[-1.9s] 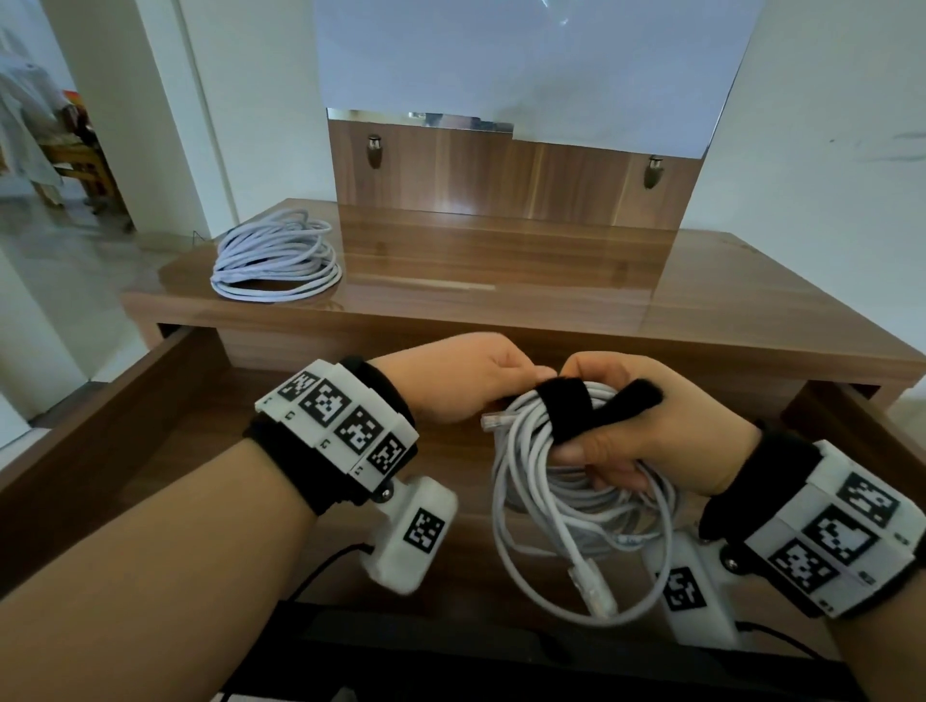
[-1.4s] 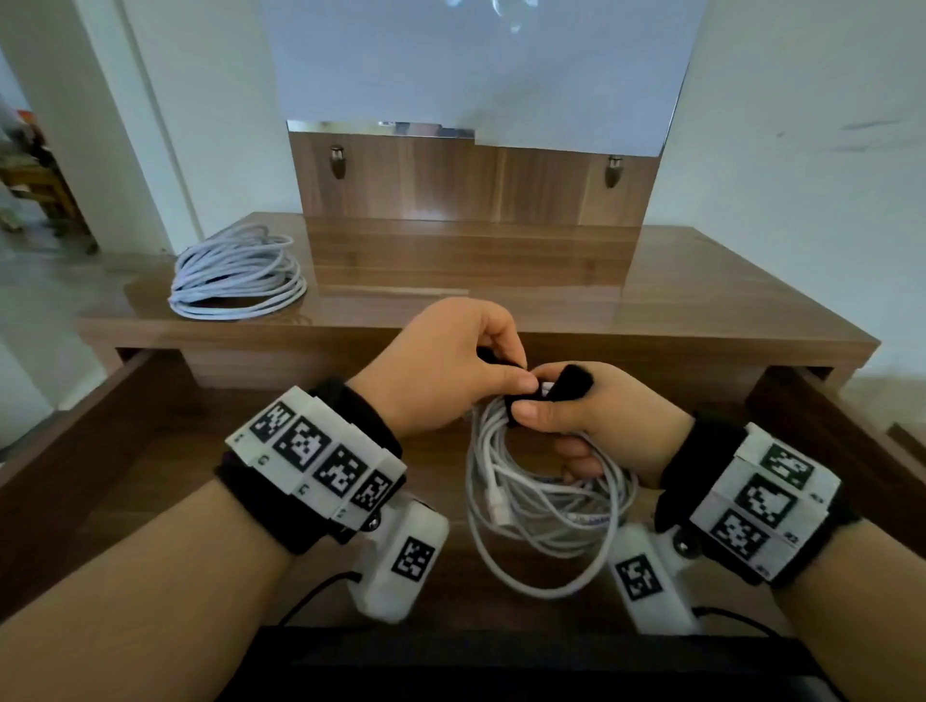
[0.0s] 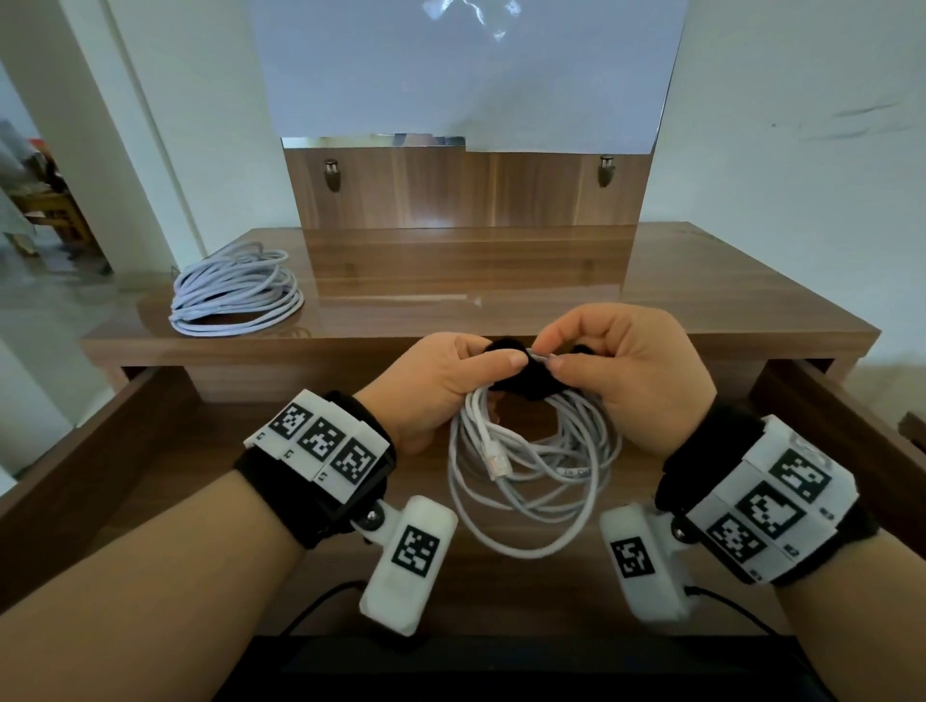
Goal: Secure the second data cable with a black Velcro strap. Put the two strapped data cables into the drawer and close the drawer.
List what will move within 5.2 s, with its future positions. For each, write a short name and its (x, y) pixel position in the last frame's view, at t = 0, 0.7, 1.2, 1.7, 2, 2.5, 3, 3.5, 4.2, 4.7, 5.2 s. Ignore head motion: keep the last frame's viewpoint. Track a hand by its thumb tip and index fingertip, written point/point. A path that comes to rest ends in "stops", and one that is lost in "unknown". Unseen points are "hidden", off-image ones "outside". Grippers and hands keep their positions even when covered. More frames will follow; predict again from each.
coiled white data cable with black strap: (531, 449) (550, 466) (514, 395) (401, 436) (292, 439) (260, 425) (224, 427) stops
coiled white data cable with black strap: (236, 291) (236, 291) (236, 291) (236, 291) (236, 291) (236, 291) (236, 291) (260, 293) (396, 354) (444, 437) (441, 428)
left hand: (521, 358)/(529, 377) (548, 390)/(539, 384) (490, 340)/(499, 339) (376, 425)/(400, 383) (301, 402)/(338, 395) (259, 409)/(243, 386) (214, 382)/(219, 397) (230, 357)/(243, 286) (341, 303)/(352, 333) (376, 382)/(387, 407) (358, 365)/(374, 382)
right hand: (547, 355)/(540, 355) (532, 368)/(543, 361) (520, 397)/(504, 385) (428, 446)/(431, 396) (362, 475)/(334, 401) (314, 458)/(355, 416) (312, 384)/(349, 393) (257, 269)/(313, 287) (388, 346)/(395, 343) (425, 427)/(474, 431) (452, 415)/(485, 402)

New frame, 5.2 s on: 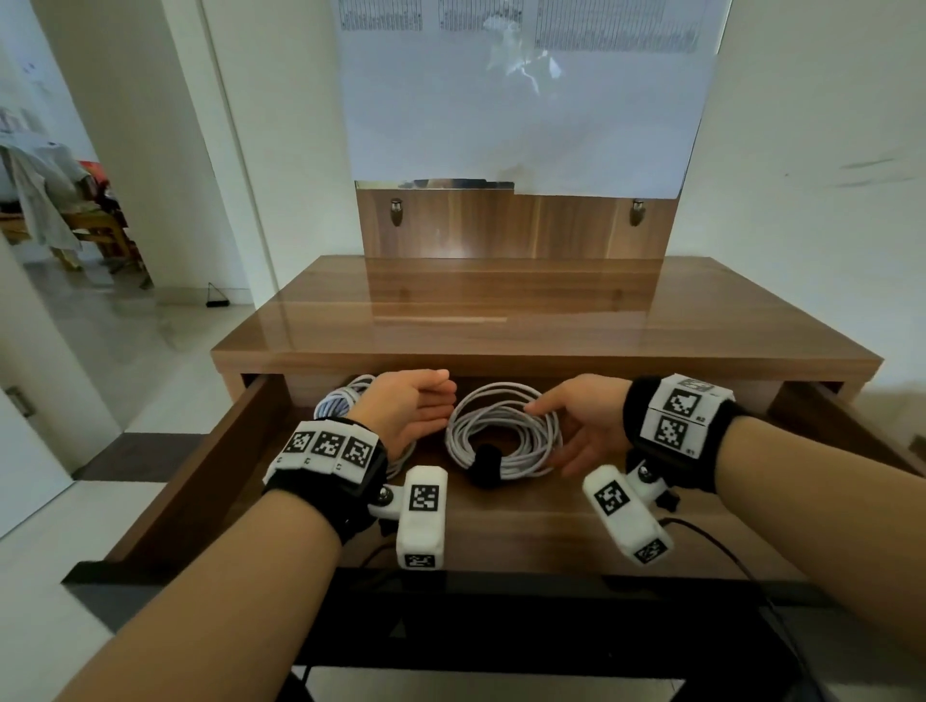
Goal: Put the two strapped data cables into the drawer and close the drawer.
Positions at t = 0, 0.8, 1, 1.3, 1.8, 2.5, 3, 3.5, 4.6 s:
coiled white data cable with black strap: (344, 401) (344, 401) (344, 401) (344, 401) (344, 401) (344, 401) (345, 479) (379, 429) (407, 431)
coiled white data cable with black strap: (502, 433) (509, 403) (509, 403) (509, 403) (509, 403) (509, 403) (509, 403) (524, 434) (525, 437)
wooden drawer with black front: (528, 499) (544, 483) (543, 469) (547, 441) (548, 422) (551, 441) (533, 492) stops
left hand: (446, 376)/(457, 391) (567, 600)/(539, 477) (564, 561)/(532, 417) (526, 484)/(487, 341) (514, 457)/(474, 338) (493, 443)/(471, 460) (367, 478)/(354, 449) (348, 398)/(409, 372) (372, 424)/(402, 392)
right hand: (525, 419)/(544, 411) (582, 631)/(570, 556) (580, 582)/(578, 433) (585, 491)/(599, 343) (579, 460)/(601, 347) (591, 471)/(608, 468) (510, 409)/(485, 411) (544, 413)/(538, 410) (509, 426)/(525, 406)

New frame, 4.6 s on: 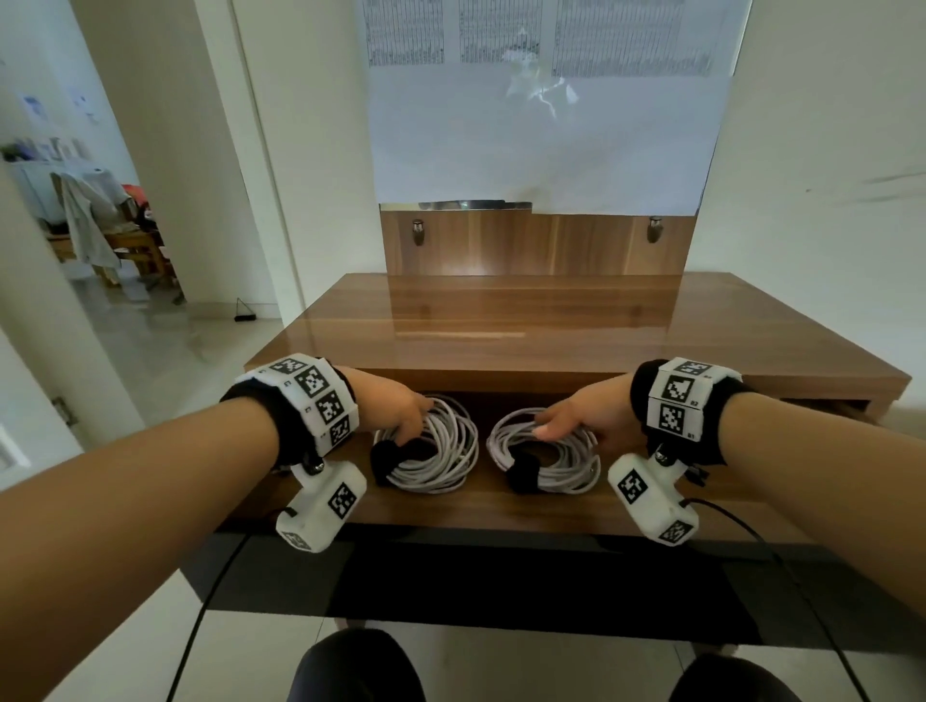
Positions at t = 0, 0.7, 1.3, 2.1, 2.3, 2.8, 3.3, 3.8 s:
coiled white data cable with black strap: (428, 444) (426, 457) (429, 438) (425, 441) (432, 432) (436, 410) (456, 423) hidden
coiled white data cable with black strap: (544, 452) (548, 461) (535, 441) (532, 467) (530, 457) (525, 430) (522, 428) hidden
wooden drawer with black front: (550, 507) (560, 500) (558, 491) (558, 491) (558, 491) (558, 491) (559, 468) (562, 436)
left hand: (395, 437)/(423, 406) (468, 553)/(459, 454) (463, 570)/(474, 447) (479, 517)/(462, 447) (477, 473)/(446, 420) (482, 466)/(452, 410) (438, 504)/(459, 361) (455, 433)/(433, 363)
right hand: (528, 441)/(544, 421) (563, 568)/(551, 511) (546, 452)/(565, 417) (536, 448)/(559, 437) (515, 440)/(545, 432) (517, 418)/(544, 412) (570, 507)/(535, 371) (576, 438)/(567, 353)

